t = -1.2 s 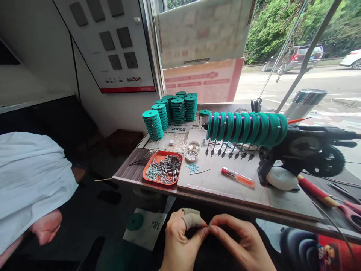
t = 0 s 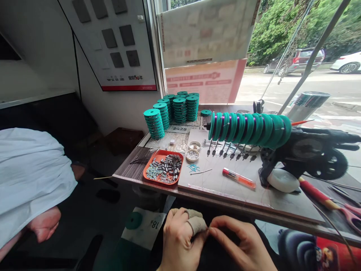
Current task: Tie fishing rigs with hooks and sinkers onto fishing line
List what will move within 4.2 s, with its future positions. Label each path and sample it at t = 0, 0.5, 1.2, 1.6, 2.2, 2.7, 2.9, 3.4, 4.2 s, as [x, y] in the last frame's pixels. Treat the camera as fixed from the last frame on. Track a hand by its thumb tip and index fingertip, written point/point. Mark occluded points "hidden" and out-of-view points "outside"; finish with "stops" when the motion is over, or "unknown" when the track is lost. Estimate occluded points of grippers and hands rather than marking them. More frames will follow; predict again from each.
thin clear fishing line: [208, 230] [210, 230] [211, 228] [211, 228] [211, 229] [209, 220] [207, 223] [211, 222] [210, 224]
left hand: [205, 227]/[206, 233] [206, 227]/[208, 235] [210, 227]/[208, 232] [208, 231]/[209, 226] [209, 228]/[209, 233] [210, 215]/[211, 221] [205, 209]/[204, 215] [208, 222]/[209, 226] [209, 222]/[209, 225]
right hand: [210, 228]/[210, 236] [210, 230]/[210, 237] [213, 226]/[213, 234] [213, 226]/[213, 233] [212, 228]/[212, 237] [230, 237]/[216, 236] [226, 238]/[218, 238] [215, 221]/[214, 229] [214, 224]/[213, 231]

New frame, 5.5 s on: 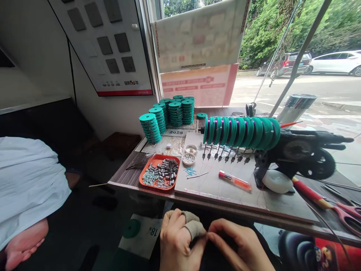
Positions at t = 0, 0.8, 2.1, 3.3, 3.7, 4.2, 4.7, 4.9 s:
thin clear fishing line: [207, 233] [207, 233] [208, 224] [198, 209] [212, 214] [217, 214] [215, 224] [214, 226]
small rig fitting on thin wire: hidden hidden [211, 229] hidden [209, 185] stops
left hand: [205, 231]/[206, 237] [203, 230]/[202, 237] [208, 218]/[209, 225] [198, 208]/[196, 210] [211, 215]/[213, 219] [213, 215]/[211, 216] [213, 224]/[214, 227] [211, 225]/[212, 228]
right hand: [210, 232]/[210, 241] [210, 232]/[209, 240] [221, 236]/[214, 238] [216, 187]/[213, 194] [220, 218]/[213, 219] [231, 214]/[229, 218] [219, 226]/[217, 232] [219, 226]/[218, 234]

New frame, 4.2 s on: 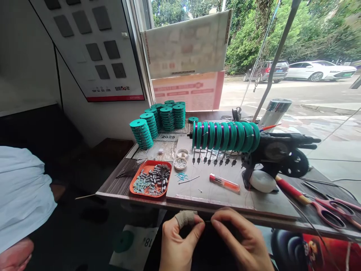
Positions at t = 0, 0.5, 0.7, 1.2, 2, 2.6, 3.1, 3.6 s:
thin clear fishing line: [207, 221] [206, 231] [205, 233] [204, 234] [203, 234] stops
left hand: [203, 221]/[202, 223] [204, 231]/[206, 234] [202, 232]/[203, 236] [202, 234]/[200, 238] [200, 231]/[202, 239] [196, 233]/[201, 241] stops
right hand: [220, 219]/[218, 223] [210, 233]/[207, 240] [210, 233]/[209, 241] [207, 233]/[208, 244] [208, 233]/[207, 242] [206, 232]/[203, 240] stops

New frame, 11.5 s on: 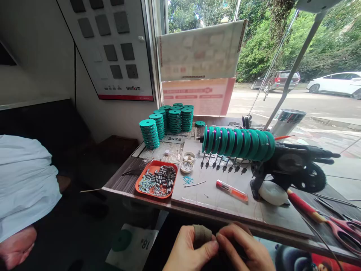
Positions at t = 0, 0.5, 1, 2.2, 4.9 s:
thin clear fishing line: [216, 238] [213, 240] [213, 242] [212, 244] [223, 232]
left hand: [217, 243]/[208, 241] [211, 243]/[212, 245] [208, 245]/[211, 247] [207, 248]/[205, 251] [222, 242]/[223, 235]

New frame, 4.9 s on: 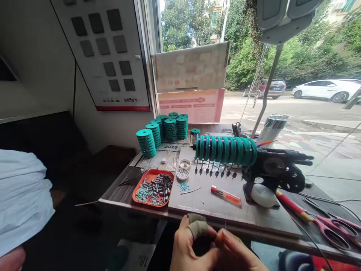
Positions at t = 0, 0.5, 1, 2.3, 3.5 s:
thin clear fishing line: [218, 238] [216, 228] [209, 242] [207, 250] [208, 261]
left hand: [217, 248]/[218, 241] [214, 229]/[216, 235] [208, 244]/[209, 247] [204, 249]/[206, 253] [203, 262]/outside

